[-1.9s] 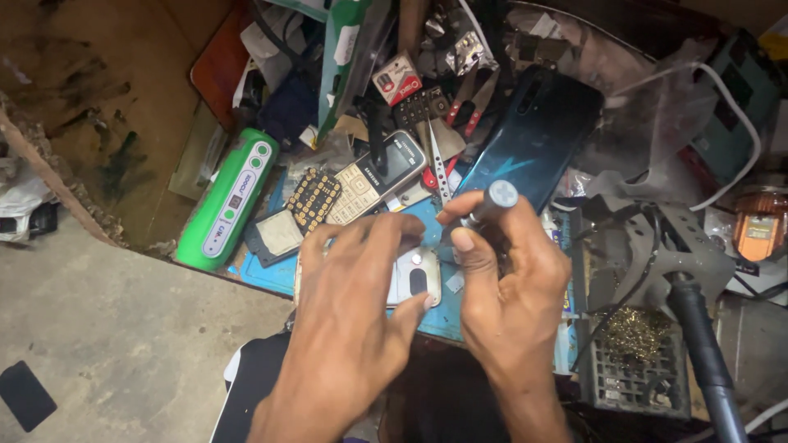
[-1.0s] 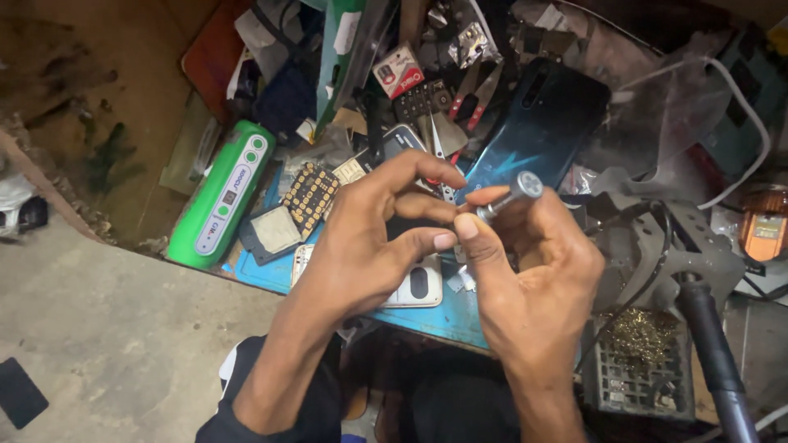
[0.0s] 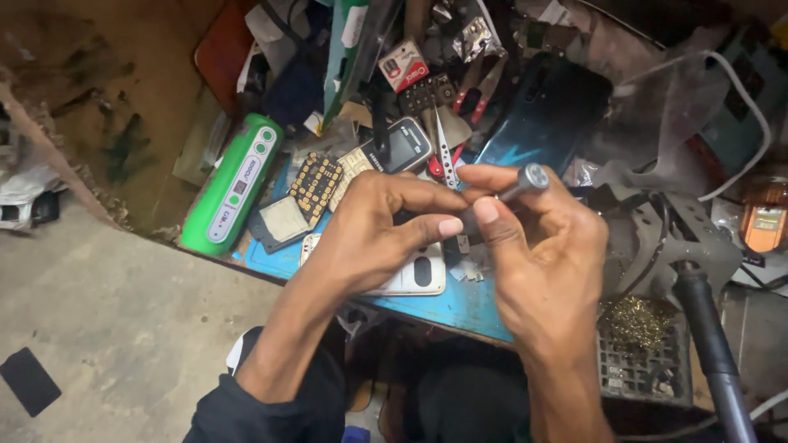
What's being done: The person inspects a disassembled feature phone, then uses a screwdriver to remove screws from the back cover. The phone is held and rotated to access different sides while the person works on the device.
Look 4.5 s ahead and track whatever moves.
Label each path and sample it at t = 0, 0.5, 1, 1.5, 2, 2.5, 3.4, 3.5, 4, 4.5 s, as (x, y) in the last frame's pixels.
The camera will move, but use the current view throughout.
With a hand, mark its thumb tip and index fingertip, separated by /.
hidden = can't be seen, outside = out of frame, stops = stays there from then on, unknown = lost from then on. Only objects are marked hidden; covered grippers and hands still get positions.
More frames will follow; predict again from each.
grey metal precision screwdriver: (507, 196) (507, 203) (503, 203) (496, 194) (498, 190) (487, 193) (478, 190) (488, 197) (487, 187) (520, 195)
left hand: (457, 227)/(466, 206) (454, 234)/(466, 210) (457, 234)/(455, 210) (459, 225)/(459, 209) (455, 232)/(461, 211) (460, 238)/(451, 215) (462, 230)/(465, 194) (461, 238)/(457, 218) (459, 225)/(456, 204) (436, 192)/(445, 174)
right hand: (473, 194)/(466, 173) (466, 192)/(465, 170) (458, 184)/(466, 170) (462, 189)/(475, 146) (468, 185)/(484, 164) (452, 199)/(451, 179) (457, 199)/(454, 163) (457, 197)/(454, 172) (474, 195)/(477, 147) (508, 202)/(526, 180)

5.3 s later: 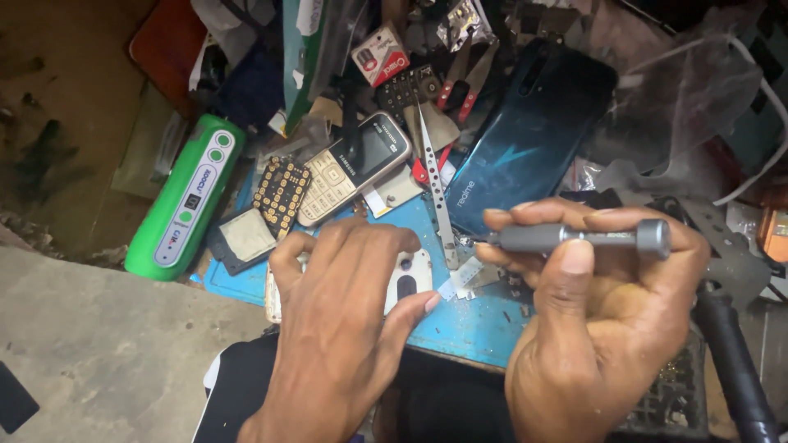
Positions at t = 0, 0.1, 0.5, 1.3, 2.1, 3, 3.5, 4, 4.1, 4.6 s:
grey metal precision screwdriver: (560, 239) (557, 241) (542, 281) (535, 307) (513, 317) (516, 299) (517, 277) (513, 261) (510, 261) (522, 272)
left hand: (431, 303)/(412, 248) (432, 307)/(414, 249) (440, 304)/(417, 241) (437, 300)/(411, 264) (433, 298)/(408, 268) (433, 300)/(409, 264) (431, 296)/(398, 272) (433, 299)/(406, 260) (433, 296)/(406, 259) (432, 299)/(397, 272)
right hand: (567, 234)/(606, 215) (559, 234)/(598, 208) (497, 268)/(523, 253) (494, 294)/(502, 283) (470, 295)/(487, 279) (463, 277)/(474, 257) (467, 252)/(446, 254) (453, 247)/(481, 181) (450, 254)/(479, 180) (461, 237)/(470, 211)

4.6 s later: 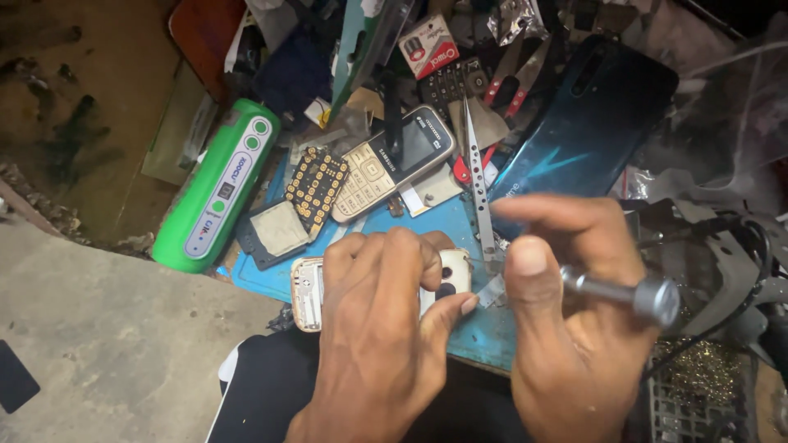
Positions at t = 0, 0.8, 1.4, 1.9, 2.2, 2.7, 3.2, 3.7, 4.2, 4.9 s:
grey metal precision screwdriver: (576, 282) (580, 258) (557, 264) (562, 258) (575, 266) (562, 253) (561, 251) (561, 247) (558, 248) (552, 248)
left hand: (465, 302)/(433, 273) (466, 299)/(436, 267) (462, 297)/(443, 258) (460, 296)/(434, 266) (463, 295)/(439, 266) (459, 295)/(435, 266) (460, 294)/(438, 269) (460, 294)/(437, 265) (462, 296)/(434, 273) (461, 294)/(436, 271)
right hand: (512, 240)/(517, 213) (526, 235)/(573, 233) (514, 257)/(525, 238) (508, 236)/(514, 225) (540, 233)/(626, 159) (530, 240)/(600, 204) (528, 222)/(600, 177) (504, 242)/(590, 185) (530, 233)/(619, 148) (529, 258)/(595, 182)

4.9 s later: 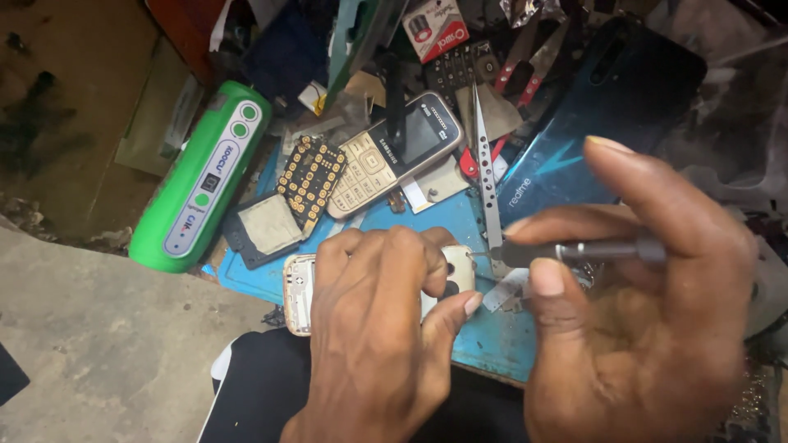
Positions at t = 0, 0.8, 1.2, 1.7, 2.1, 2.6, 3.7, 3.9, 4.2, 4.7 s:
grey metal precision screwdriver: (573, 252) (590, 242) (612, 263) (600, 263) (597, 265) (565, 276) (570, 232) stops
left hand: (467, 298)/(441, 274) (468, 301)/(438, 275) (470, 303)/(437, 283) (472, 300)/(437, 286) (472, 300)/(437, 283) (469, 298)/(436, 281) (470, 306)/(440, 257) (470, 306)/(442, 252) stops
right hand: (546, 263)/(626, 180) (555, 235)/(654, 157) (577, 247)/(694, 184) (564, 250)/(670, 193) (558, 251)/(675, 197) (511, 262)/(592, 210) (540, 229)/(608, 153) (541, 230)/(609, 154) (542, 228)/(607, 157) (538, 228)/(602, 159)

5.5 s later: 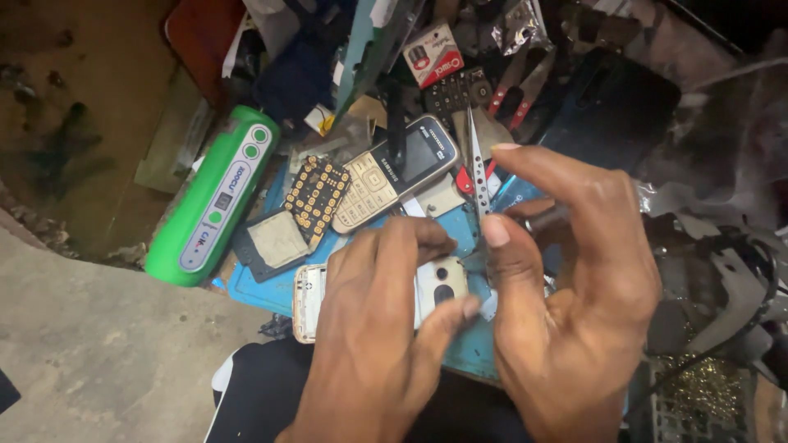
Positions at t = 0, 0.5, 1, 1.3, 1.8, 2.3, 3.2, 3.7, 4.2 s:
grey metal precision screwdriver: (537, 220) (543, 230) (534, 235) (533, 237) (533, 231) (537, 230) (532, 214) (536, 216) (554, 217)
left hand: (469, 304)/(440, 241) (490, 247)/(507, 192) (485, 263)/(494, 233) (508, 258)/(507, 231) (495, 259)/(510, 235) (501, 254)/(479, 241) (487, 239)/(480, 224) (500, 247)/(489, 182) (514, 252)/(504, 222)
right hand: (492, 221)/(511, 161) (502, 221)/(514, 173) (494, 211)/(516, 149) (483, 219)/(498, 161) (500, 225)/(514, 145) (495, 208)/(507, 159) (486, 204)/(518, 182) (499, 222)/(497, 202) (516, 200)/(551, 181)

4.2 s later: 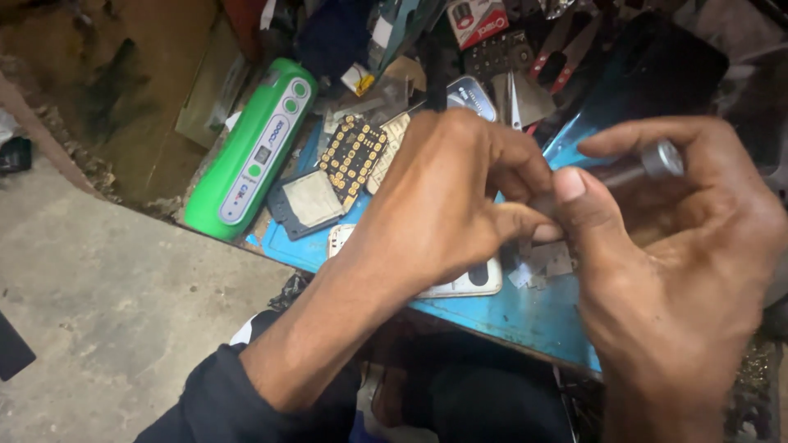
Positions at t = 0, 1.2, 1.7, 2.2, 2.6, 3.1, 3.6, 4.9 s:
grey metal precision screwdriver: (600, 185) (598, 194) (592, 193) (596, 213) (585, 212) (653, 257) (713, 261) (678, 354)
white feature phone with open back: (415, 262) (415, 262) (415, 262) (415, 262) (406, 266) (403, 269) (409, 263) (433, 276)
left hand: (550, 223)/(539, 194) (542, 235)/(544, 190) (541, 219)/(554, 137) (540, 244)/(537, 166) (465, 286)/(464, 200) (426, 317)/(419, 224) (325, 293)/(301, 260) (415, 331)/(406, 290)
right hand: (561, 166)/(599, 147) (548, 189)/(567, 123) (550, 186)/(563, 106) (551, 181)/(590, 120) (556, 202)/(597, 119) (692, 215)/(733, 165) (690, 255)/(655, 212) (641, 275)/(568, 274)

